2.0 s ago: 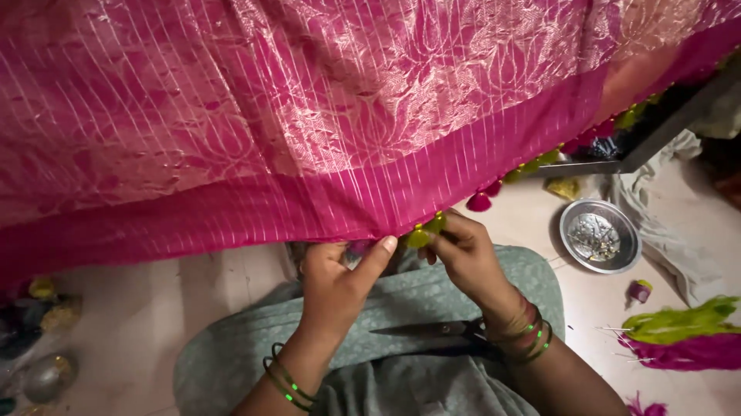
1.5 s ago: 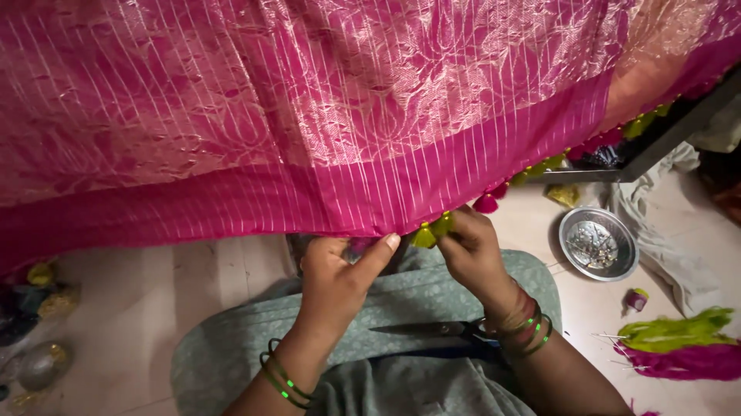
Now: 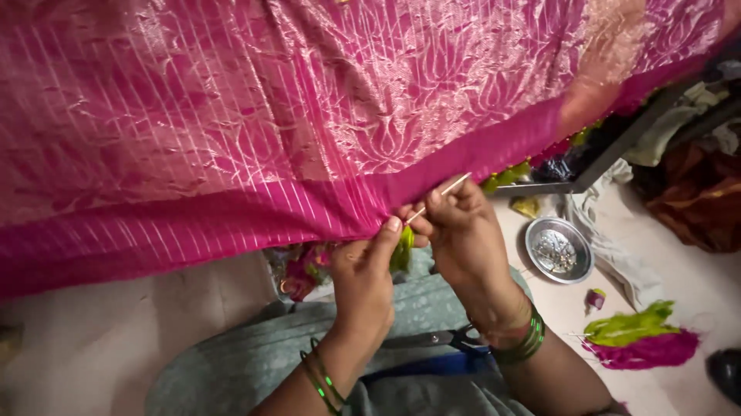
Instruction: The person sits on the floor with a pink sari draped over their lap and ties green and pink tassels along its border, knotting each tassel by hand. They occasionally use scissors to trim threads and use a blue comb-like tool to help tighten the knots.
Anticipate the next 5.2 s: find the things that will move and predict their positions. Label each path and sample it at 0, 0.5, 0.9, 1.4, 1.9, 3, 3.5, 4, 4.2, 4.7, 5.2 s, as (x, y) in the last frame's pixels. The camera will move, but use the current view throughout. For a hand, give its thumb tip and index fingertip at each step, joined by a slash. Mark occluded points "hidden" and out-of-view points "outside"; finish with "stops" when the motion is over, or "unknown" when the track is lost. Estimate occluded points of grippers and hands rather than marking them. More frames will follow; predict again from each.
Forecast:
pink sari with gold lotus pattern: (370, 121) (378, 123) (371, 123) (370, 130) (383, 127) (365, 127) (370, 141) (363, 126) (366, 135) (379, 145) (371, 139)
blue plastic comb: (428, 367) (428, 367) (428, 367) (428, 367) (428, 367) (428, 367) (428, 367) (428, 367) (428, 367) (428, 367) (410, 368)
long steel needle: (440, 198) (451, 194) (470, 189) hidden hidden hidden hidden hidden hidden hidden (395, 256)
green tassel thread bundle: (403, 245) (401, 238) (405, 225) (407, 258) (401, 250) (403, 233) (395, 243) (393, 239) (396, 248) (402, 242) (393, 237)
left hand: (395, 221)/(410, 220) (389, 223)/(408, 227) (392, 217)/(410, 215) (395, 249)/(404, 243) (396, 249)/(406, 256) (270, 118)/(243, 98) unknown
right hand: (437, 193)/(438, 193) (444, 190)/(443, 189) (475, 184)/(478, 181) (487, 287)/(469, 273) (420, 225)/(398, 247) (404, 239)/(395, 250) (396, 244)/(390, 256) (398, 244)/(390, 251) (401, 249)/(392, 263) (420, 261)/(415, 258) (435, 370)/(418, 357)

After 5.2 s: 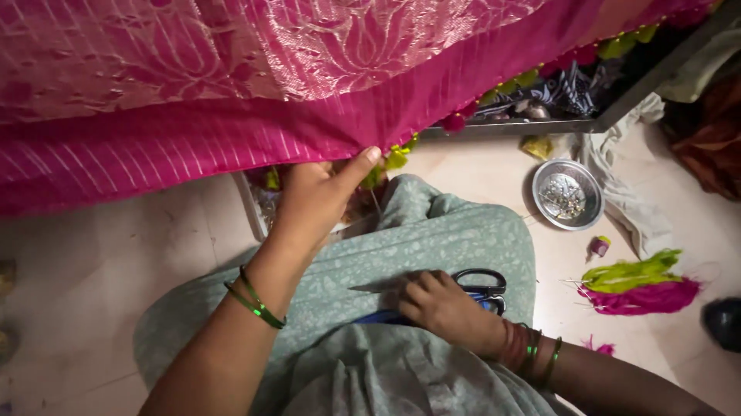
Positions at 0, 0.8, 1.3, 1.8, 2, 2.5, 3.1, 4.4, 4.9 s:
pink sari with gold lotus pattern: (347, 52) (342, 10) (342, 10) (342, 10) (341, 7) (341, 20) (341, 27) (353, 37) (341, 41)
blue plastic comb: (388, 317) (417, 324) (418, 342) (466, 241) (450, 198) (404, 224) (388, 215) (528, 190) (472, 209)
green tassel thread bundle: (374, 177) (355, 138) (355, 138) (355, 138) (356, 150) (358, 181) (358, 190) (384, 185) (370, 195)
left hand: (373, 156)/(378, 147) (376, 204)/(386, 203) (385, 221)/(389, 211) (353, 154)/(338, 128) (367, 134)/(367, 126) (368, 155)/(373, 167) (368, 162)/(374, 181) (373, 170)/(373, 151) (367, 170)/(373, 153)
right hand: (416, 319)/(399, 305) (444, 322)/(443, 308) (441, 339)/(432, 325) (494, 231)/(468, 207) (463, 195)/(433, 173) (441, 206)/(417, 191) (439, 205)/(415, 187) (474, 195)/(495, 190) (454, 227)/(460, 217)

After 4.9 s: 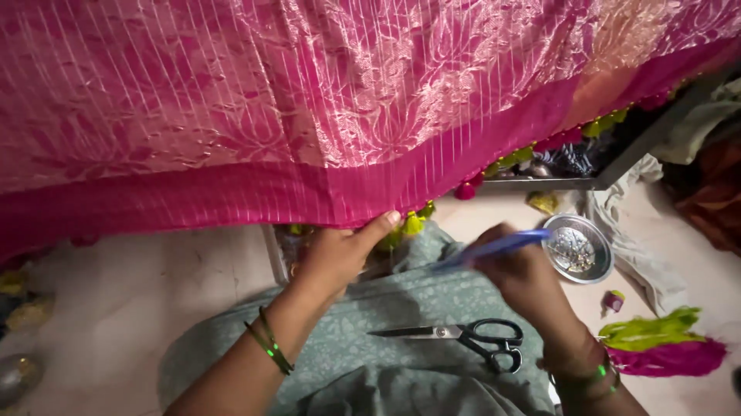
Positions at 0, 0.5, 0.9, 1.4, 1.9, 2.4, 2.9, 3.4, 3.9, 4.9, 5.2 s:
pink sari with gold lotus pattern: (370, 110) (371, 108) (370, 108) (377, 104) (367, 99) (371, 98) (371, 103) (361, 115) (363, 112) (354, 115) (355, 112)
black-handled scissors: (447, 332) (447, 332) (447, 339) (546, 339) (519, 268) (501, 313) (459, 317) stops
blue plastic comb: (492, 248) (385, 360) stops
left hand: (391, 215)/(395, 199) (392, 218)/(390, 233) (394, 212)/(398, 210) (410, 217)/(395, 230) (411, 223)/(402, 220) (384, 196)/(388, 191) (392, 235)/(403, 231) (387, 219)/(389, 228) (377, 228)/(374, 224) (398, 227)/(400, 228) (399, 226)/(402, 225)
right hand: (470, 266)/(475, 257) (439, 272)/(433, 262) (520, 395)/(498, 349) (586, 406)/(584, 390) (566, 338)/(574, 303) (540, 356)/(531, 334) (415, 219)/(391, 211) (393, 240)/(391, 225) (392, 228)/(375, 236) outside outside

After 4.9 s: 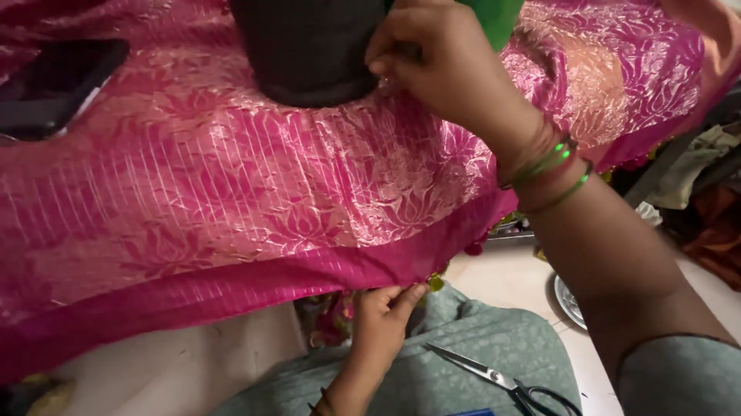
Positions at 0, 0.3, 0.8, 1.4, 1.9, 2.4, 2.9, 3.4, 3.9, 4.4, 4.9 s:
pink sari with gold lotus pattern: (376, 191) (377, 188) (373, 186) (383, 188) (384, 192) (383, 194) (386, 188) (388, 188) (387, 181) (381, 174) (373, 183)
green tassel thread bundle: hidden hidden hidden (416, 299) (430, 305) (428, 304) (423, 284) (418, 285) (413, 285) (408, 286) hidden
left hand: (421, 287)/(422, 288) (422, 286)/(424, 285) (420, 290)/(425, 297) (405, 286)/(415, 288) (420, 292)/(429, 294) (417, 291)/(428, 292) (412, 290)/(417, 297) (421, 297)/(420, 291) (396, 294)/(393, 286) (401, 295)/(401, 288) (394, 303)/(396, 294)
right hand: (381, 72)/(382, 62) (408, 69)/(404, 58) (431, 276)/(428, 271) (655, 263)/(652, 266) (435, 340)/(441, 308) (436, 344)/(451, 319) (435, 337)/(433, 328) (434, 281)/(415, 274) (401, 266)/(394, 260) (438, 289)/(431, 281) (388, 284)/(388, 279)

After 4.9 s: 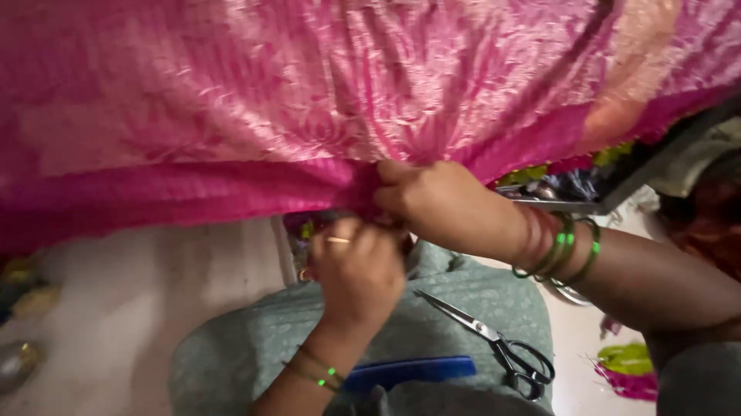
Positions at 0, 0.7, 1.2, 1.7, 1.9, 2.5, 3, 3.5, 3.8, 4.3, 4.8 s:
pink sari with gold lotus pattern: (394, 104) (404, 113) (389, 111) (405, 116) (399, 116) stops
left hand: (398, 238)/(402, 229) (407, 240)/(406, 235) (397, 229)/(397, 226) (413, 232)/(405, 228) (404, 233)/(400, 228) (404, 234)/(396, 229) (399, 236)/(389, 230) (413, 241)/(409, 238) (410, 239)/(409, 231) (402, 234)/(400, 234) (411, 252)/(410, 242)
right hand: (394, 219)/(395, 212) (449, 245)/(425, 237) (406, 215)/(403, 203) (423, 228)/(417, 231) (424, 238)/(417, 236) (416, 227)/(412, 230) (416, 229)/(412, 232) (414, 231)/(420, 231) (433, 238)/(430, 230) (425, 241)/(415, 219) (429, 226)/(429, 218)

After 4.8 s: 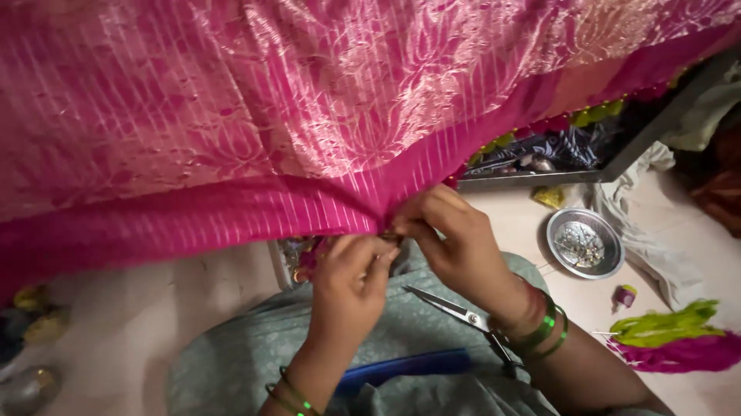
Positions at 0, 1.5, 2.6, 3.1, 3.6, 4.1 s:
pink sari with gold lotus pattern: (359, 113) (362, 110) (355, 98) (357, 105) (368, 111) (370, 107)
green tassel thread bundle: (390, 236) (393, 245) (390, 223) (382, 251) (388, 242) (394, 233)
left hand: (388, 256)/(386, 246) (374, 237)/(366, 238) (396, 237)/(388, 227) (372, 238)/(372, 236) (395, 246)/(390, 242) (369, 223)/(366, 229)
right hand: (403, 229)/(401, 221) (429, 234)/(404, 225) (416, 240)/(413, 231) (391, 236)/(383, 225) (414, 250)/(404, 234) (416, 227)/(426, 227)

